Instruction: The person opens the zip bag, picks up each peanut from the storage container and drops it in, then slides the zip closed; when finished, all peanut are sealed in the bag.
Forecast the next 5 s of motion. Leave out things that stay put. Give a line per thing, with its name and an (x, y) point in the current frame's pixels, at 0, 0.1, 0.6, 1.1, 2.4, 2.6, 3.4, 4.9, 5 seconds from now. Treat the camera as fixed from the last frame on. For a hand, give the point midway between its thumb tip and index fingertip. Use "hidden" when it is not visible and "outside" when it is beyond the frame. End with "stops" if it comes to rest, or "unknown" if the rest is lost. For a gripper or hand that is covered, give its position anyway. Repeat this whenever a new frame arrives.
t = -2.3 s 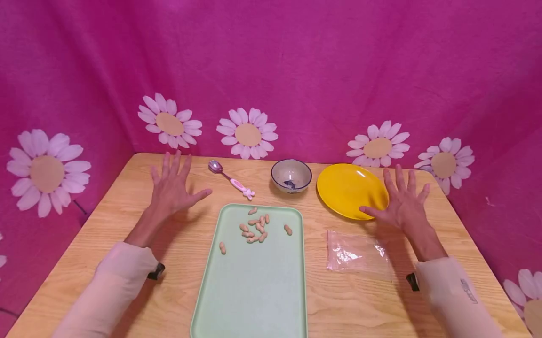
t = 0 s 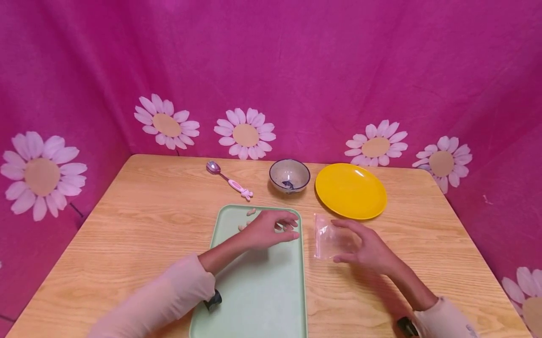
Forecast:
clear plastic zip bag: (336, 239) (335, 239) (333, 241) (333, 243) (330, 249) (331, 249) (330, 247) stops
left hand: (301, 224) (304, 227) (314, 228) (317, 231) (321, 232) (321, 232) (316, 228) (316, 235) (316, 235)
right hand: (332, 236) (330, 236) (327, 239) (328, 241) (323, 238) (324, 237) (330, 234) (321, 237) (320, 233)

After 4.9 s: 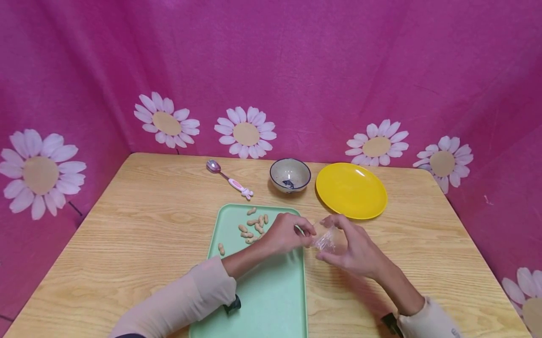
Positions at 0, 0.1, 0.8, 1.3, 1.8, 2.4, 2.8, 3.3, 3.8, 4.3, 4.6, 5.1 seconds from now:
peanut in shell: (252, 210) (252, 210) (252, 210) (252, 211) (252, 211) (254, 210) (274, 214) (312, 232) hidden hidden hidden hidden
left hand: (317, 235) (317, 235) (311, 232) (268, 206) (256, 209) (259, 208) (278, 212) (312, 229) (316, 231) (284, 217) (263, 212) (257, 219)

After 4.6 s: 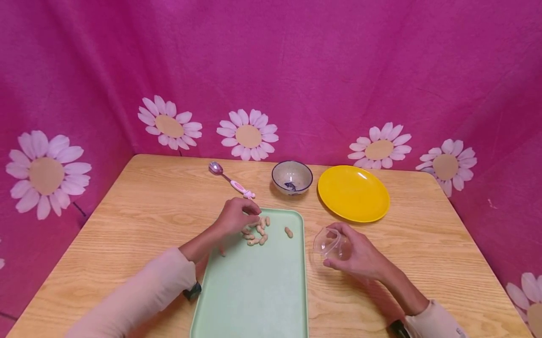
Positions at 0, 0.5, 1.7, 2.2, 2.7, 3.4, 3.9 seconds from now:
peanut in shell: (255, 224) (255, 224) (311, 235) hidden hidden hidden hidden
left hand: (264, 214) (259, 221) (312, 230) (322, 235) (286, 217) (268, 217) (270, 219)

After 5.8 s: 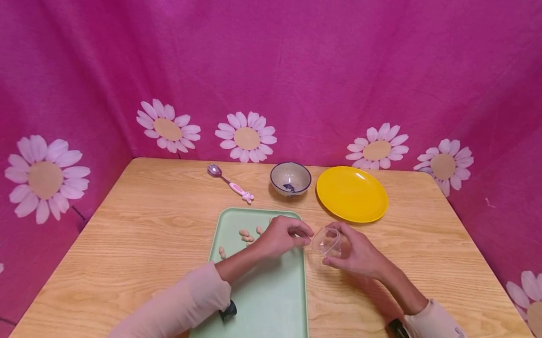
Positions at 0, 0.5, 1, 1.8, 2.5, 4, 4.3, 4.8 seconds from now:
peanut in shell: hidden hidden (272, 222) (277, 223) (308, 231) hidden hidden hidden
left hand: (313, 234) (289, 216) (278, 218) (282, 218) (311, 228) (266, 225) stops

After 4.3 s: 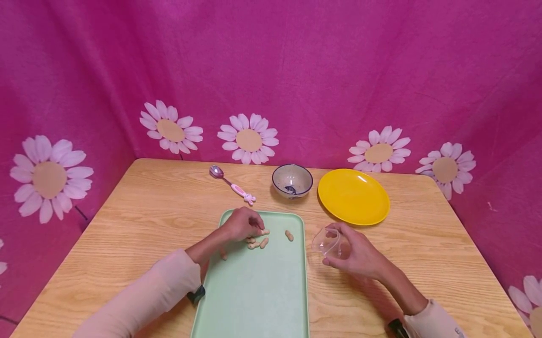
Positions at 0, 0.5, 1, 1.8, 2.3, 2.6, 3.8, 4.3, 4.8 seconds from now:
peanut in shell: (264, 232) (267, 232) (282, 224) (322, 242) hidden hidden hidden hidden hidden
peanut in shell: (289, 235) (289, 235) (289, 235) (289, 235) (289, 235) (289, 235) (301, 229) (322, 239) hidden
left hand: (267, 228) (270, 229) (283, 222) (321, 237) (299, 224) (293, 230) (303, 225) (322, 236) (307, 228)

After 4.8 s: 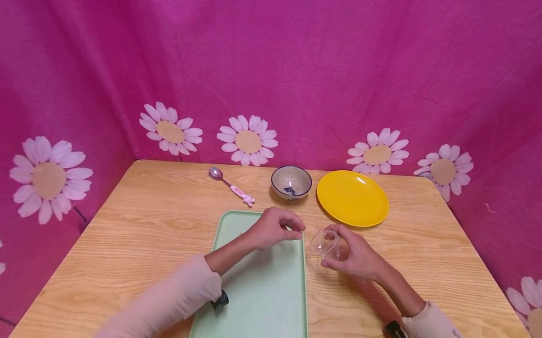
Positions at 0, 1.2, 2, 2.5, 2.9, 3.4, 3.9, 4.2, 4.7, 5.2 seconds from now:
peanut in shell: hidden (245, 236) (253, 229) (285, 227) (313, 240) hidden hidden hidden hidden hidden
left hand: (306, 229) (250, 232) (259, 226) (290, 225) (312, 235) (316, 235) (277, 230) (260, 230) (252, 238) (255, 231)

